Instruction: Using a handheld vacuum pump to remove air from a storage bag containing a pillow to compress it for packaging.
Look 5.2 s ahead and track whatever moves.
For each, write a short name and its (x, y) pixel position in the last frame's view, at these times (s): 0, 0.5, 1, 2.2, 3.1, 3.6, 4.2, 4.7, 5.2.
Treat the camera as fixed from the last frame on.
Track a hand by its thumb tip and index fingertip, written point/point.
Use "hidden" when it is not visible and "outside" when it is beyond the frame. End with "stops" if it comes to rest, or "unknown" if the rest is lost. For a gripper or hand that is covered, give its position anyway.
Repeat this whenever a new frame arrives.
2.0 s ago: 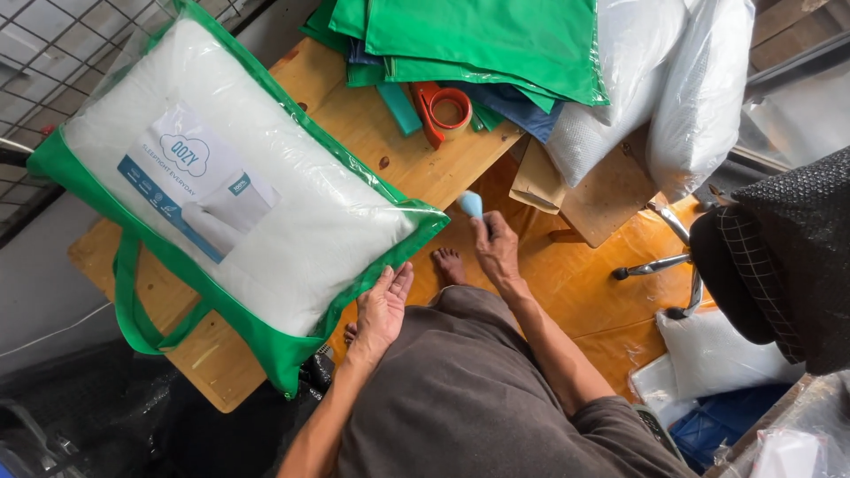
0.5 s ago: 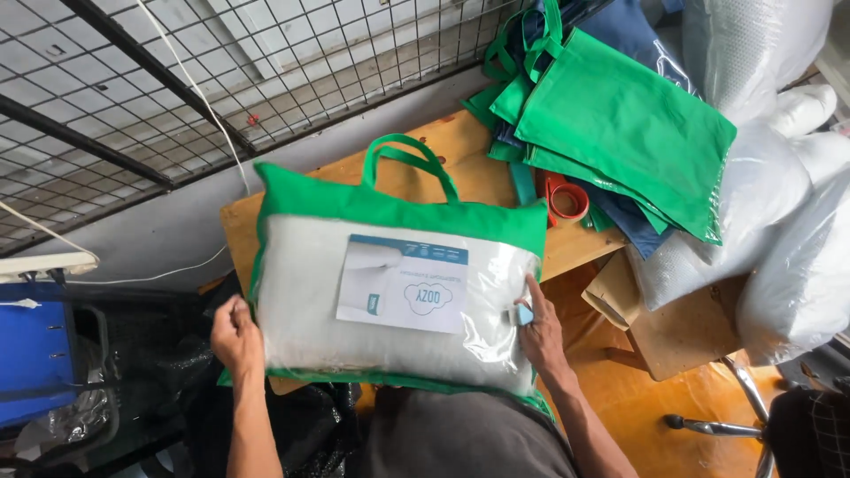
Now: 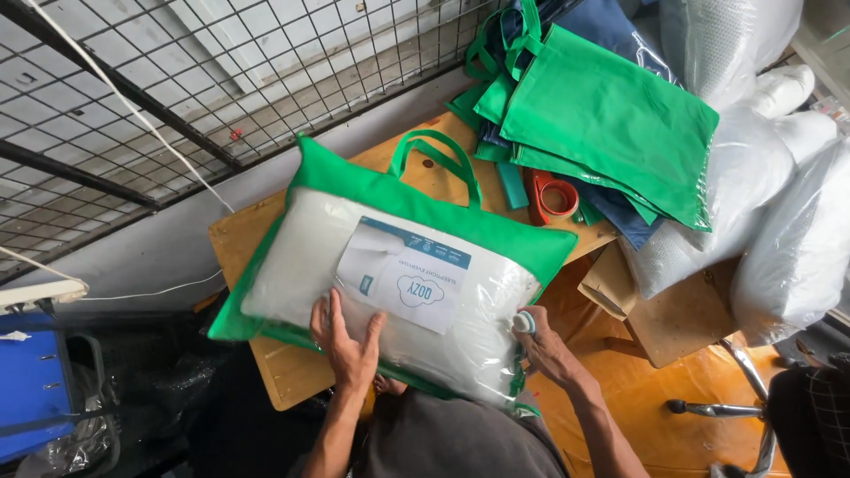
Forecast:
pillow in green carry bag: (396, 276) (365, 232) (364, 217) (361, 228) (362, 224) (369, 225) (372, 222) (367, 224) (364, 218)
light blue plastic spoon: (525, 324) (432, 309) (429, 322) (362, 390) (368, 377) (387, 366) (411, 355) (420, 353) (455, 334)
left hand: (382, 317)/(335, 292) (315, 223)/(300, 214) (320, 358)/(320, 363) (329, 408)/(326, 403) (328, 402)/(330, 408) (348, 389)/(353, 391) (373, 368)/(378, 364) (398, 350)/(403, 347) (415, 339)/(421, 333)
right hand: (518, 327)/(522, 317) (419, 315)/(419, 317) (429, 326)/(431, 321) (371, 392)/(377, 389) (373, 378)/(381, 379) (393, 374)/(400, 364) (416, 364)/(420, 356) (425, 360)/(428, 351) (457, 345)/(462, 338)

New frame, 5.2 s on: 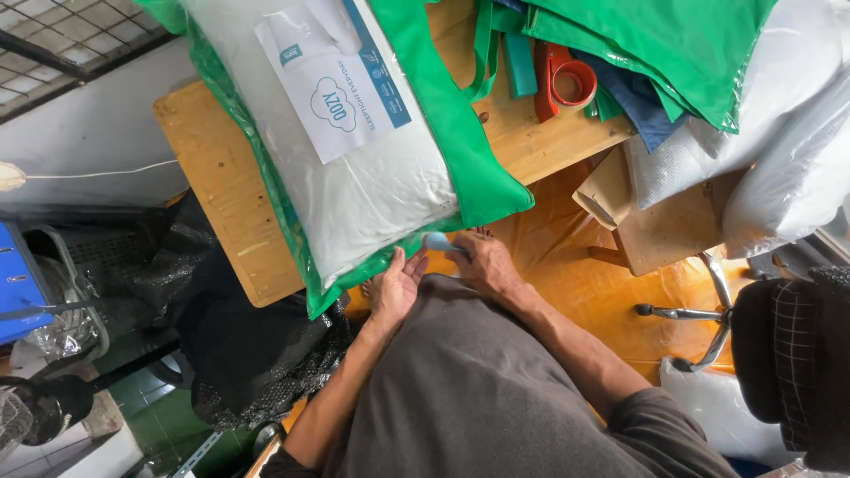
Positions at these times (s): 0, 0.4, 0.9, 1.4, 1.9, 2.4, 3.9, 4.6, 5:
pillow in green carry bag: (343, 106) (338, 107) (333, 106) (339, 101) (336, 104) (336, 125) (328, 188) (329, 179) (331, 179)
light blue plastic spoon: (445, 244) (463, 234) (512, 224) (558, 215) (532, 220) (560, 171) (415, 293) (450, 256) (474, 134)
left hand: (401, 248)/(407, 241) (417, 243)/(423, 237) (431, 230)/(442, 225) (456, 227)/(462, 224) (453, 235)/(460, 236) (281, 282)/(298, 295) (288, 291)/(314, 269) (235, 303)/(223, 299) (220, 247)/(191, 248)
right hand: (446, 255)/(451, 248) (458, 243)/(464, 240) (502, 235)/(511, 237) (544, 226)/(548, 229) (522, 231)/(525, 235) (526, 177)/(545, 199) (414, 270)/(424, 273) (462, 239)/(458, 224) (482, 141)/(475, 119)

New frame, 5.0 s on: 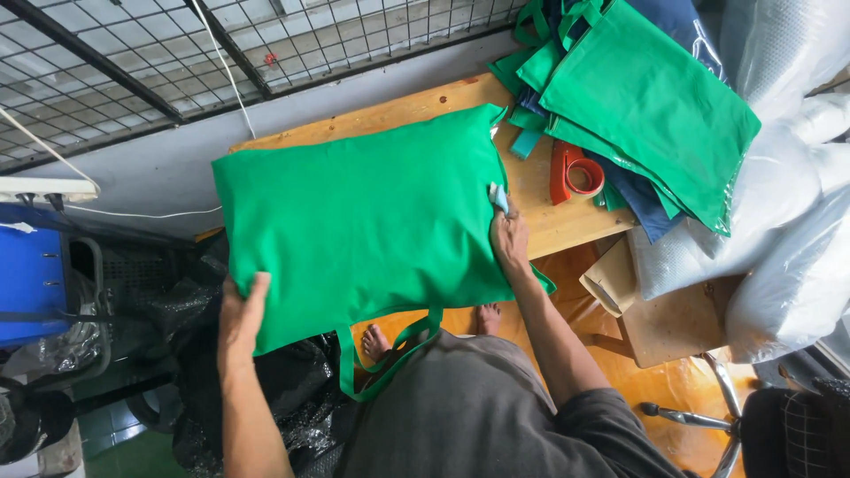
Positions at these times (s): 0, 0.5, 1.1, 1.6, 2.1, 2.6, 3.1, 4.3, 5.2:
pillow in green carry bag: (369, 223) (352, 211) (362, 201) (368, 202) (348, 208) (351, 213) (353, 202) (367, 195) (362, 190)
light blue plastic spoon: (499, 199) (517, 163) (529, 172) (537, 179) stops
teal brush: (526, 142) (526, 142) (530, 129) (534, 117) (309, 116) (497, 61) (343, 122) (479, 117) (490, 137)
left hand: (263, 267)/(234, 267) (276, 276)/(193, 273) (401, 219)/(357, 170) (411, 239)/(365, 194) (407, 243)/(361, 200) (404, 243)/(359, 201) (405, 242)/(356, 198) (356, 194)/(322, 150) (357, 211)/(309, 154)
right hand: (503, 209)/(498, 191) (510, 174)/(518, 171) (513, 148)/(532, 142) (535, 114)/(541, 126) (323, 136)/(317, 124) (505, 69)/(512, 76) (356, 158)/(345, 134) (476, 133)/(485, 122) (486, 154)/(492, 138)

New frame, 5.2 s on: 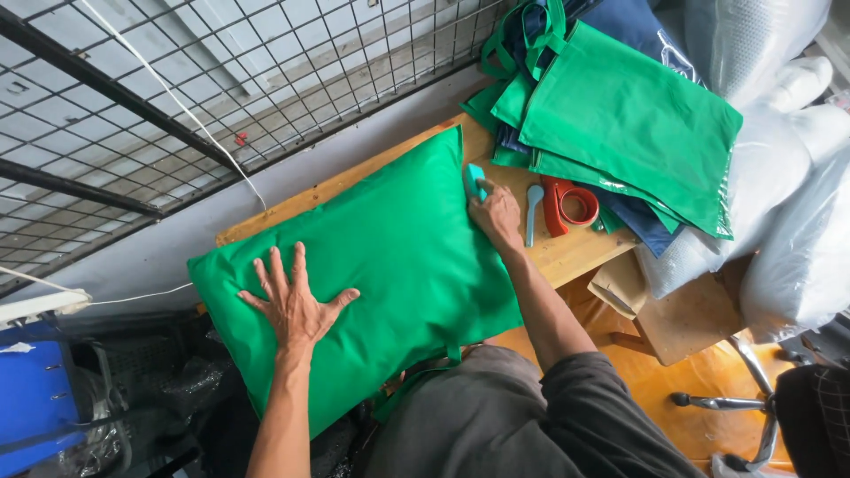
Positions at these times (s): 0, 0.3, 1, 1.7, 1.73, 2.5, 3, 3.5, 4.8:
teal brush: (477, 185) (472, 165) (484, 198) (445, 137) (452, 139) (333, 256) (485, 213) (482, 203) (442, 185)
left hand: (358, 295)/(299, 247) (358, 291)/(299, 245) (360, 291)/(301, 244) (359, 288)/(298, 242) (359, 289)/(298, 242) (354, 295)/(296, 241) (358, 291)/(294, 240) (288, 309)/(214, 309) (375, 304)/(312, 248)
right hand: (476, 199)/(479, 181) (466, 192)/(476, 159) (489, 210)/(488, 193) (444, 152)/(449, 131) (449, 150)/(456, 130) (341, 291)/(328, 260) (489, 225)/(490, 209) (489, 213)/(489, 204) (447, 214)/(442, 188)

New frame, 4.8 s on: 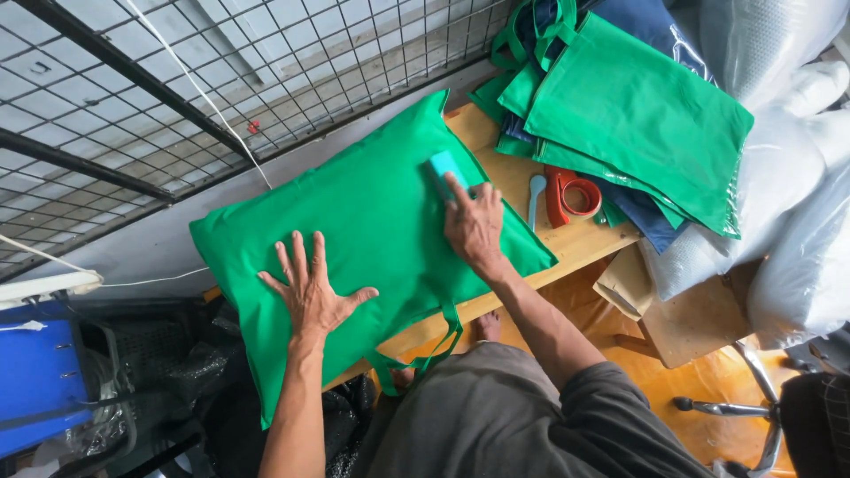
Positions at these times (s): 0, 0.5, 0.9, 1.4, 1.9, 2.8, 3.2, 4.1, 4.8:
teal brush: (448, 177) (476, 175) (382, 247) (501, 193) (362, 281) (377, 271) (471, 182) (447, 238) (494, 255)
left hand: (378, 292)/(317, 234) (376, 299)/(319, 236) (375, 303)/(316, 234) (377, 306)/(318, 234) (334, 281)/(314, 233) (337, 267)/(317, 234) stops
right hand: (452, 205)/(447, 179) (472, 202)/(486, 167) (400, 278)/(378, 249) (504, 213)/(511, 184) (377, 307)/(353, 281) (386, 301)/(372, 270) (476, 205)/(476, 175) (451, 267)/(460, 230) (479, 274)/(503, 258)

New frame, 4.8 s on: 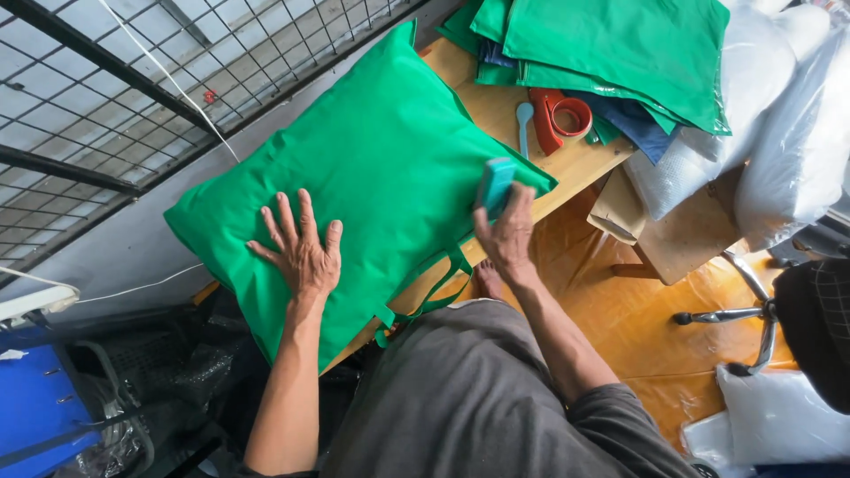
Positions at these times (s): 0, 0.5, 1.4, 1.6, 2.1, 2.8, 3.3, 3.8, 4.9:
pillow in green carry bag: (345, 197) (345, 194) (369, 188) (365, 197) (368, 193) (366, 193) (370, 179) (354, 188) (355, 207)
teal brush: (495, 186) (501, 197) (463, 164) (516, 171) (482, 139) (542, 198) (400, 279) (513, 187) (362, 173)
left hand: (337, 223)/(304, 193) (337, 224)/(304, 194) (421, 185)/(372, 135) (433, 195)/(391, 149) (431, 196)/(391, 148) (434, 195)/(393, 148) (395, 200)/(353, 158) (392, 206)/(351, 161) (384, 172)/(339, 158)
right hand: (483, 209)/(505, 187) (490, 217)/(513, 195) (459, 194)/(462, 149) (511, 195)/(515, 158) (484, 160)/(479, 130) (532, 225)/(543, 185) (414, 288)/(406, 263) (504, 207)/(524, 182) (383, 136)/(377, 108)

